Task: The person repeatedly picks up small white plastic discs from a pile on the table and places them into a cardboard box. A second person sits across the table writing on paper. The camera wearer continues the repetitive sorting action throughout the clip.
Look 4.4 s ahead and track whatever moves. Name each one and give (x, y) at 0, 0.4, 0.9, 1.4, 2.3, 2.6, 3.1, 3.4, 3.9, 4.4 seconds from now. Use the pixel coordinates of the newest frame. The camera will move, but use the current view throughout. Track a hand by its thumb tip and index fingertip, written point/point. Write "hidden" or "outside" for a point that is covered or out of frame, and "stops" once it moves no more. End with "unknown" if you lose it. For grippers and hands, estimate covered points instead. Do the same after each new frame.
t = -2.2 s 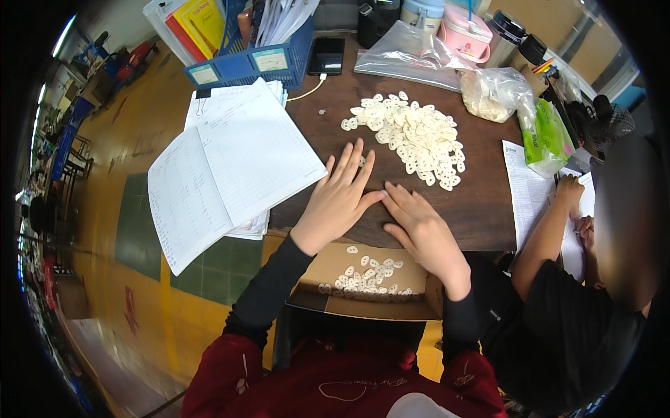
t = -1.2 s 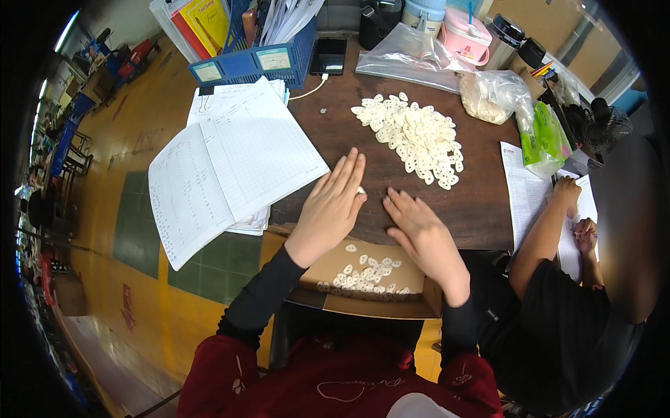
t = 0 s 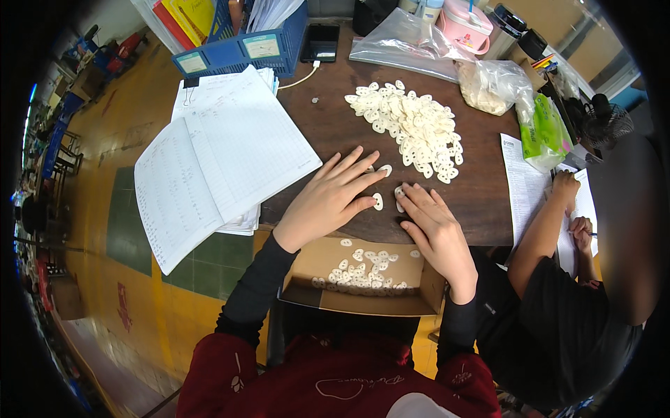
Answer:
left hand: (375, 202)/(382, 173) (368, 191)/(370, 164) (363, 185)/(368, 161) (382, 188)/(388, 157) (383, 211)/(395, 175) (376, 215)/(387, 186) (362, 185)/(375, 162) (360, 190)/(372, 176) (399, 190)/(409, 151) (370, 201)/(378, 187)
right hand: (403, 223)/(401, 195) (395, 287)/(378, 261) (380, 247)/(369, 218) (402, 261)/(392, 236) (406, 253)/(400, 221) (395, 211)/(393, 181) (392, 266)/(377, 241) (391, 218)/(384, 186) (391, 284)/(380, 257) (401, 219)/(397, 187)

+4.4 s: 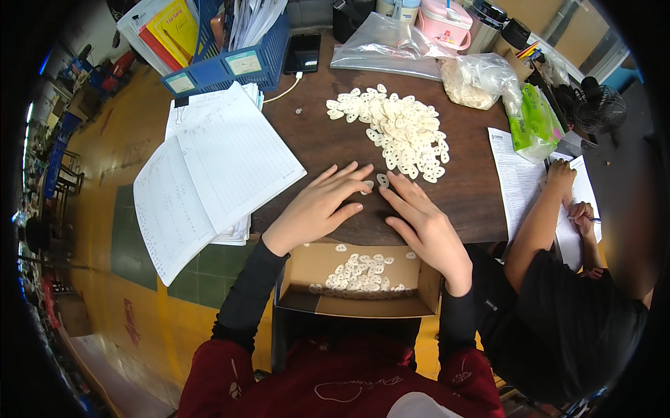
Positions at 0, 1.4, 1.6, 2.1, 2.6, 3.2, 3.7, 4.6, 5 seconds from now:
left hand: (359, 206)/(366, 192) (365, 218)/(381, 203) (353, 199)/(366, 189) (335, 183)/(355, 163) (393, 152)/(407, 128) (386, 193)/(395, 158) (355, 194)/(375, 183) (343, 184)/(360, 171) (354, 215)/(364, 192)
right hand: (389, 222)/(383, 190) (399, 239)/(394, 212) (380, 230)/(372, 203) (383, 247)/(369, 213) (363, 287)/(348, 264) (407, 263)/(400, 241) (378, 242)/(368, 220) (375, 254)/(365, 230) (383, 271)/(368, 249)

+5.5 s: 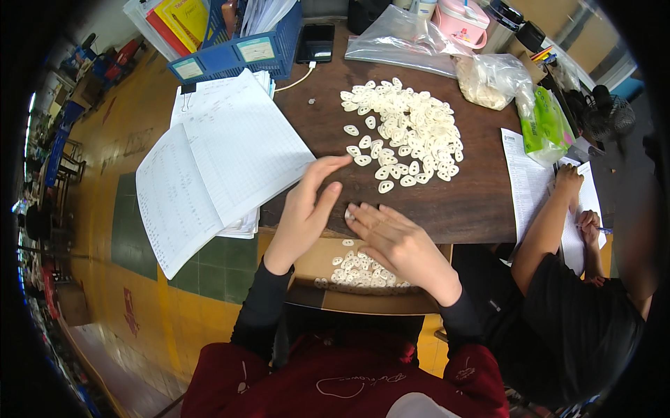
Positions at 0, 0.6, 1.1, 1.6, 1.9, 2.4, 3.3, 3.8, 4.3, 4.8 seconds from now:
left hand: (338, 185)/(342, 158) (360, 182)/(368, 175) (372, 194)/(372, 174) (377, 185)/(377, 166) (389, 199)/(394, 171) (384, 195)/(386, 177) (362, 191)/(375, 187) (355, 185)/(373, 177) (359, 189)/(381, 178) (356, 169)/(365, 144)
right hand: (362, 251)/(352, 220) (380, 225)/(373, 191) (391, 279)/(378, 246) (373, 270)/(365, 233) (401, 259)/(393, 222) (411, 229)/(410, 195) (396, 291)/(384, 264) (389, 230)/(385, 202) (393, 258)/(382, 227) (376, 235)/(369, 205)

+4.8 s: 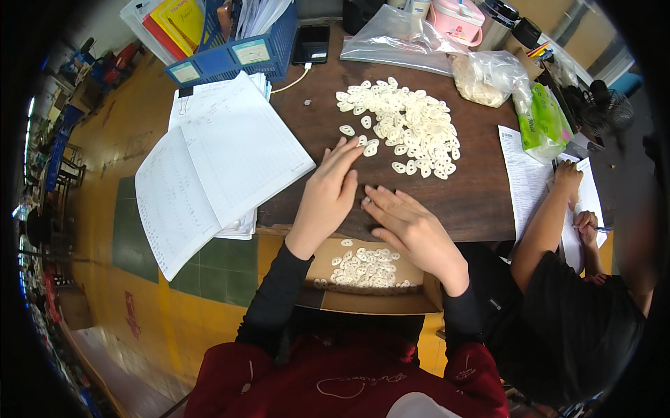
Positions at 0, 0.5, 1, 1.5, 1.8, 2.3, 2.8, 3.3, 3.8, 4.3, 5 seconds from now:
left hand: (352, 169)/(362, 144) (370, 172)/(371, 150) (343, 150)/(334, 125) (384, 188)/(386, 165) (351, 155)/(362, 147) (397, 184)/(400, 159) (362, 161)/(370, 170) (407, 165)/(407, 140) (370, 199)/(380, 190) (371, 198)/(372, 189) (355, 177)/(362, 157)
right hand: (374, 234)/(366, 204) (395, 239)/(389, 206) (362, 224)/(355, 190) (411, 273)/(407, 236) (372, 202)/(375, 168) (385, 290)/(374, 260) (385, 215)/(383, 181) (395, 299)/(385, 273) (405, 232)/(403, 204) (398, 235)/(389, 208) (373, 231)/(367, 199)

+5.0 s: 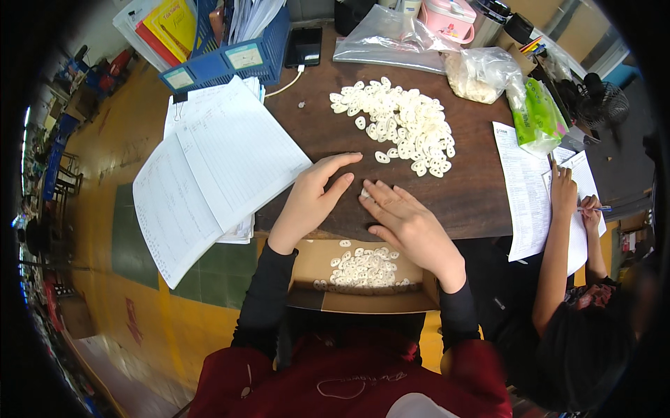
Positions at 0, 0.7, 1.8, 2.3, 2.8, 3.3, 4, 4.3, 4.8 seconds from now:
left hand: (350, 178)/(358, 158) (368, 193)/(381, 164) (371, 195)/(380, 163) (364, 191)/(370, 174) (358, 190)/(367, 177) (355, 193)/(370, 185) (361, 209)/(387, 205) (354, 197)/(376, 188) (353, 202)/(374, 194)
right hand: (371, 231)/(363, 199) (396, 220)/(392, 185) (389, 214)/(381, 187) (412, 223)/(404, 197) (393, 285)/(377, 257) (382, 241)/(372, 214) (402, 235)/(394, 214) (404, 231)/(396, 206) (390, 284)/(377, 257)

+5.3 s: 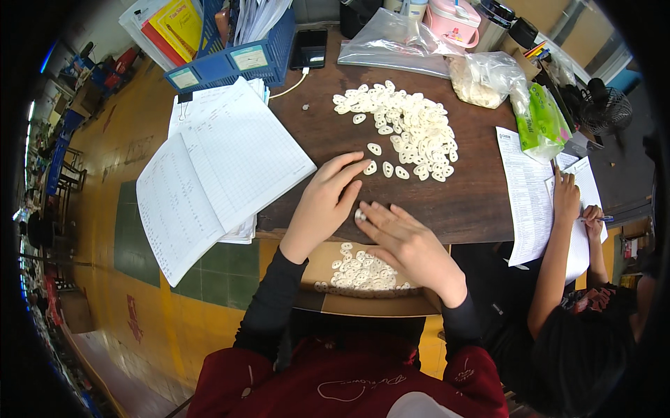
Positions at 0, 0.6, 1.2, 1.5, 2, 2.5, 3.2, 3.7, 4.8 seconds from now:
small white plastic disc: (374, 148) (365, 191) hidden hidden hidden hidden hidden hidden hidden
small white plastic disc: (370, 167) (365, 202) hidden hidden hidden hidden hidden hidden hidden
small white plastic disc: (402, 172) (402, 172) (401, 178) (384, 179) hidden hidden hidden hidden hidden
left hand: (358, 184)/(367, 162) (358, 204)/(359, 165) (399, 205)/(405, 183) (367, 170)/(379, 163) (420, 201)/(428, 176) (379, 161)/(393, 165) (385, 200)/(398, 185) (398, 179)/(402, 147) (417, 188)/(419, 155)
right hand: (371, 252)/(361, 221) (378, 229)/(373, 190) (400, 281)/(387, 245) (386, 219)/(382, 184) (402, 298)/(393, 256) (399, 231)/(397, 197) (408, 225)/(404, 197) (396, 291)/(379, 263) (400, 303)/(385, 277)

